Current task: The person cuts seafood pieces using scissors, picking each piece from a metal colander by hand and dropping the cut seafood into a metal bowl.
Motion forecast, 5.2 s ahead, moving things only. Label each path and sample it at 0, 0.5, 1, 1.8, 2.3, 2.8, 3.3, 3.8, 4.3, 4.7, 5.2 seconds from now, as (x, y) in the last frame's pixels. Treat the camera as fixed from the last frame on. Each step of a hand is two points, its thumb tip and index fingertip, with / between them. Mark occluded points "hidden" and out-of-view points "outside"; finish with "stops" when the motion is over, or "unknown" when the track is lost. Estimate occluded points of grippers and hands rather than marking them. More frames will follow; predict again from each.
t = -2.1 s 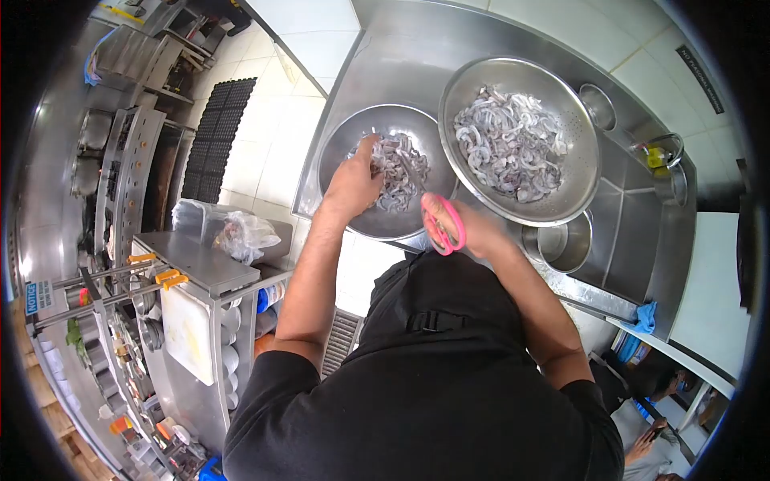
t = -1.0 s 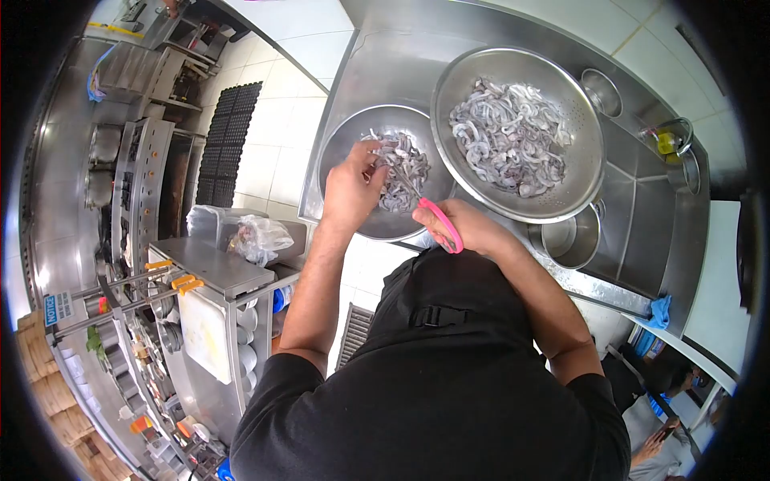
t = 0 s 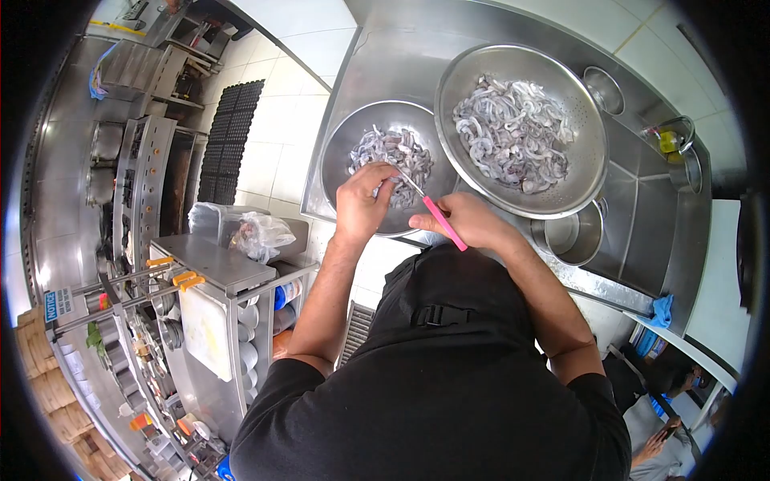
raw squid piece: (396, 176) (395, 180) (391, 187) (390, 195) (385, 188) (396, 185) (395, 180) (386, 180) (384, 174) (394, 177) (398, 180)
left hand: (390, 180)/(395, 171) (387, 186)/(393, 175) (382, 191)/(387, 183) (378, 203)/(384, 193) (374, 197)/(375, 186) (396, 186)/(394, 182) (391, 176)/(393, 180) (379, 172)/(384, 176) (375, 165)/(380, 171) (389, 177)/(393, 177) (402, 184)/(410, 194)
right hand: (410, 225)/(452, 233) (406, 231)/(449, 232) (398, 231)/(440, 229) (399, 225)/(440, 235) (406, 206)/(438, 236) (408, 205)/(440, 239) (414, 210)/(443, 240) (411, 221)/(441, 241) (425, 212)/(442, 240) (423, 212)/(442, 233) (429, 203)/(441, 236)

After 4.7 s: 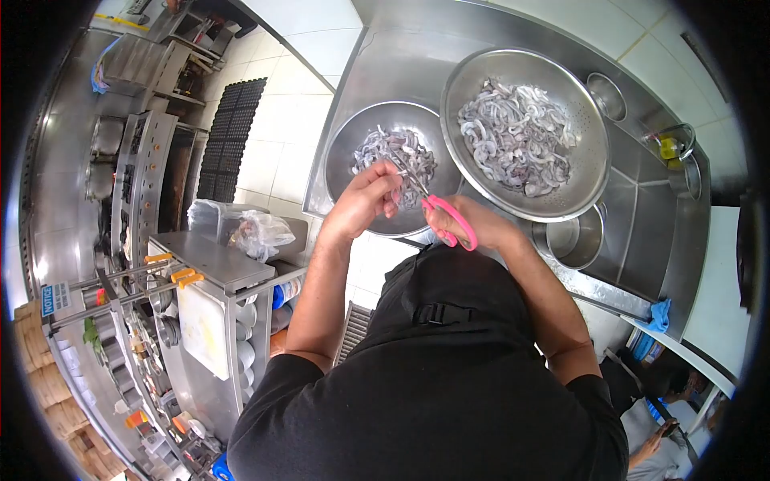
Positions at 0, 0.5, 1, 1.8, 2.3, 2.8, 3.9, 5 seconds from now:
pink-handled scissors: (433, 201) (430, 200) (430, 197) (586, 217) (612, 227) (593, 212) (570, 212) (489, 155)
raw squid piece: hidden hidden hidden hidden hidden (518, 101) (492, 107) (420, 110)
left hand: (395, 177)/(399, 177) (408, 185)/(416, 195) (406, 193)/(405, 193) (501, 139)/(500, 136) (519, 150)/(517, 141) (519, 113)/(509, 108) (488, 97)/(484, 89) (404, 109)/(427, 88)
right hand: (429, 212)/(446, 234) (436, 204)/(446, 236) (438, 197)/(449, 232) (569, 231)/(571, 233) (601, 235)/(596, 242) (583, 222)/(578, 230) (559, 225)/(558, 240) (507, 172)/(470, 192)

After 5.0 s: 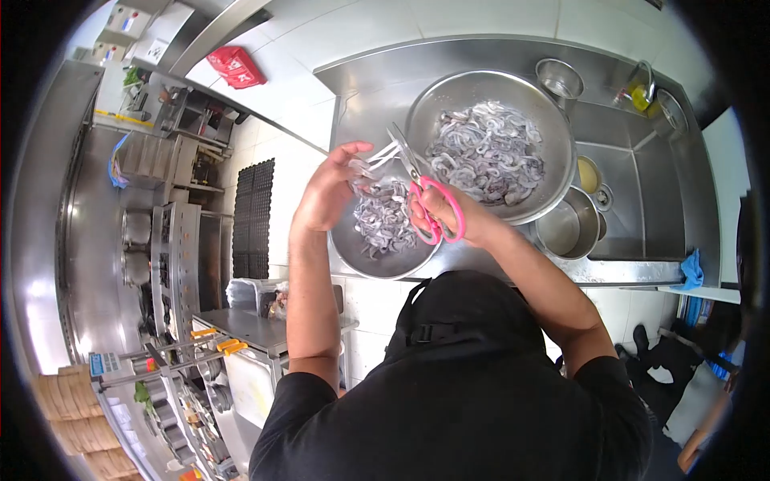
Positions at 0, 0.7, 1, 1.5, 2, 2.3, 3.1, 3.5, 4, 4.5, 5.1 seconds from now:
pink-handled scissors: (420, 183) (386, 223) (400, 198) (410, 243) (413, 246) (420, 246) (405, 244) (402, 239) (402, 237) stops
raw squid piece: (367, 166) (379, 210) (398, 229) (371, 210) (372, 205) (377, 207) (380, 224) (378, 219) (386, 218) (389, 220) (392, 225)
left hand: (353, 169)/(369, 146) (385, 216)/(388, 219) (394, 236)/(394, 231) (373, 226)/(364, 196) (369, 219)/(363, 189) (369, 218)/(367, 189) (379, 236)/(395, 215) (387, 231)/(401, 217) (390, 235)/(399, 233) (392, 232)/(399, 230) (387, 236)/(390, 230)
right hand: (429, 192)/(423, 218) (384, 220)/(400, 250) (398, 190)/(407, 221) (403, 250)/(428, 274) (403, 259)/(432, 276) (409, 266)/(432, 271) (418, 256)/(424, 271) (408, 248)/(419, 265) (415, 238)/(423, 267) (407, 240)/(428, 261) (402, 236)/(426, 259)

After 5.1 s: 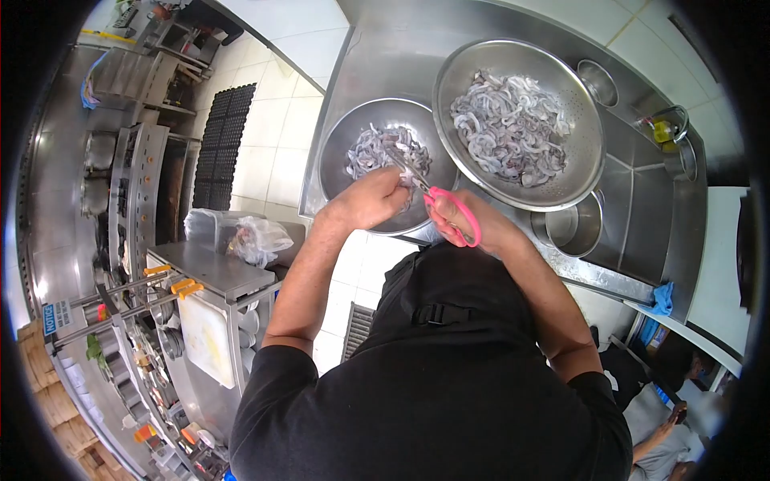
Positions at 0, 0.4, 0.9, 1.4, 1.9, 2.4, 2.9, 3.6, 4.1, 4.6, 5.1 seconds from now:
pink-handled scissors: (431, 192) (454, 204) (580, 188) (610, 191) (614, 185) (600, 189) (590, 195) (569, 186) (539, 123) (463, 109) (407, 146)
raw squid piece: (407, 178) (382, 161) hidden hidden hidden hidden hidden hidden hidden hidden hidden
raw squid piece: hidden hidden hidden hidden hidden hidden (489, 100) (505, 54) (504, 39) (395, 82) (373, 138)
left hand: (400, 190)/(402, 183) (381, 176)/(379, 154) (477, 113)/(477, 105) (520, 112)/(519, 101) (524, 102)/(517, 99) (483, 88)/(481, 78) (485, 107)/(486, 95) (505, 37)/(515, 33) (502, 14)/(509, 20) (405, 94)/(413, 49) (383, 147)/(386, 143)
right hand: (434, 198)/(448, 229) (448, 221)/(458, 237) (574, 209)/(571, 216) (608, 205)/(601, 214) (610, 197)/(605, 209) (594, 200)/(590, 213) (582, 208)/(577, 218) (569, 194)/(559, 219) (568, 122)/(516, 160) (512, 108)/(452, 162) (428, 124)/(421, 179)

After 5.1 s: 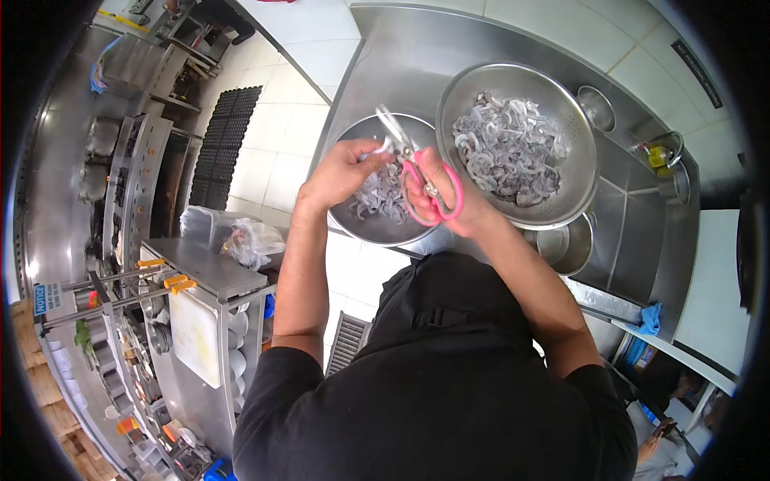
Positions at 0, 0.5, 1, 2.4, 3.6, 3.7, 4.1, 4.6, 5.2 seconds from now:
pink-handled scissors: (413, 161) (431, 174) (424, 191) (424, 186) (425, 190) (426, 194) (423, 196) (423, 184) (421, 206)
raw squid piece: (379, 150) (360, 148) (376, 129) (384, 142) (392, 170) (395, 174) (402, 182) (388, 183) (375, 175)
left hand: (387, 160)/(391, 157) (354, 155)/(365, 125) (367, 140)/(377, 109) (390, 144)/(382, 135) (393, 176)/(390, 170) (392, 177)/(390, 172) (395, 187)/(395, 187) (387, 187)/(385, 177) (376, 161)/(385, 161)
right hand: (434, 142)/(422, 193) (439, 160)/(433, 204) (427, 189)/(433, 230) (423, 185)/(427, 228) (412, 203)/(436, 227) (409, 212)/(432, 226) (406, 216)/(429, 218) (412, 187)/(433, 219) (414, 210)/(434, 241)

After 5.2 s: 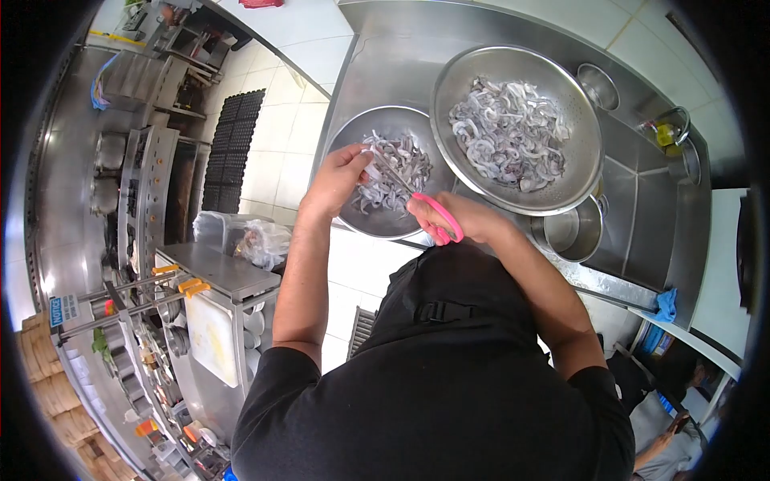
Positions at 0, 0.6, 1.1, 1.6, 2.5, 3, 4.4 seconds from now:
pink-handled scissors: (416, 197) (413, 190) (414, 188) (414, 185) (410, 184) (422, 173) (597, 191)
raw squid piece: (371, 170) (376, 172) (383, 166) (390, 170) (392, 178) (401, 185) hidden
left hand: (370, 155)/(380, 155) (381, 178)/(399, 151) (390, 176)/(396, 177) (394, 179)/(394, 169) (394, 187)/(391, 179) (398, 193)/(394, 180) (503, 84)/(493, 84)
right hand: (408, 201)/(433, 232) (413, 191)/(432, 226) (421, 180)/(429, 220) (404, 194)/(426, 217) (399, 194)/(429, 216) (417, 178)/(436, 210) (594, 196)/(590, 224)

